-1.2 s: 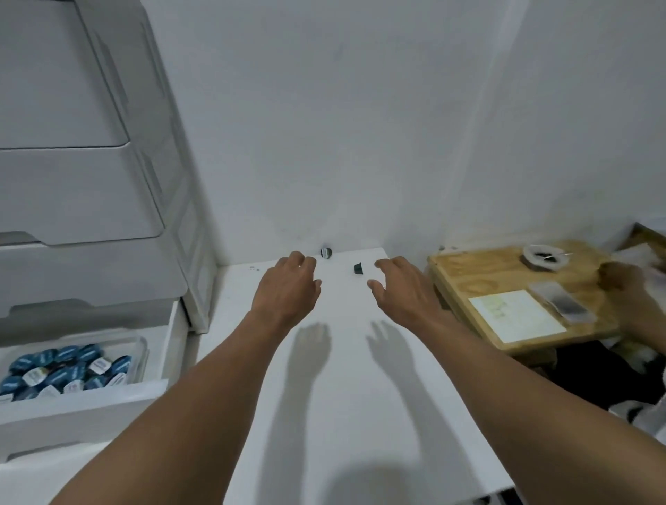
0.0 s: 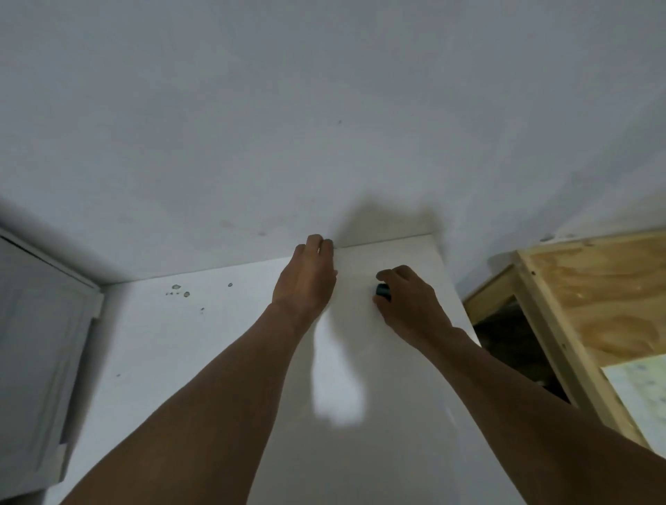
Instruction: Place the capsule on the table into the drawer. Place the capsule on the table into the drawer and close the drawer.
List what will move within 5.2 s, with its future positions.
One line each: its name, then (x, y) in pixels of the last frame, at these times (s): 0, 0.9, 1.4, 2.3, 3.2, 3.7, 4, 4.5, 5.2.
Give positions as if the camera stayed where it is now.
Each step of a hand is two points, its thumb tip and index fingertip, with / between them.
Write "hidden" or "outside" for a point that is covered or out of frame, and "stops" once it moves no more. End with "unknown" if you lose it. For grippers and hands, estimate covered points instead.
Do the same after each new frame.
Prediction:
white-lidded coffee capsule: hidden (323, 260) (314, 299) hidden hidden outside outside outside outside
blue-lidded coffee capsule: (383, 291) (375, 288) (393, 311) hidden hidden outside outside outside outside
left hand: (325, 268)/(327, 255) (334, 278)/(339, 269) (313, 308)/(310, 267) unknown
right hand: (378, 291)/(379, 275) (371, 293)/(377, 280) (370, 328)/(385, 297) unknown

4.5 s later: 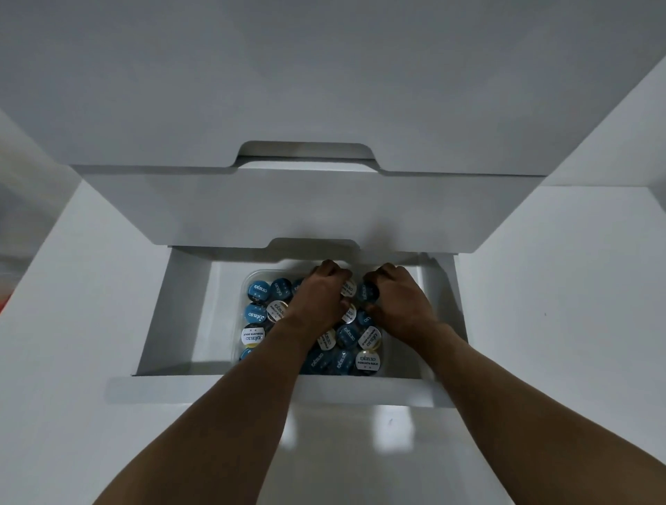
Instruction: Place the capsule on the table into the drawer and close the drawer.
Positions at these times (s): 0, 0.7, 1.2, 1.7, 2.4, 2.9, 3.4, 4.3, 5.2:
light gray plastic drawer: (304, 389) (304, 389) (304, 389) (304, 389) (306, 388) (303, 385) (310, 345) (311, 280) (309, 266)
left hand: (348, 298)/(350, 268) (343, 296)/(346, 279) (341, 292)/(336, 275) (306, 378)/(297, 345) (239, 416)/(239, 396) (236, 404)/(234, 392) (244, 358)/(241, 346) (263, 276)/(233, 229) (271, 257)/(209, 198)
right hand: (360, 299)/(365, 275) (368, 290)/(370, 289) (378, 294)/(378, 286) (373, 366)/(374, 346) (357, 414)/(357, 393) (362, 400)/(357, 389) (370, 351)/(371, 341) (349, 281)/(369, 243) (349, 258)/(381, 211)

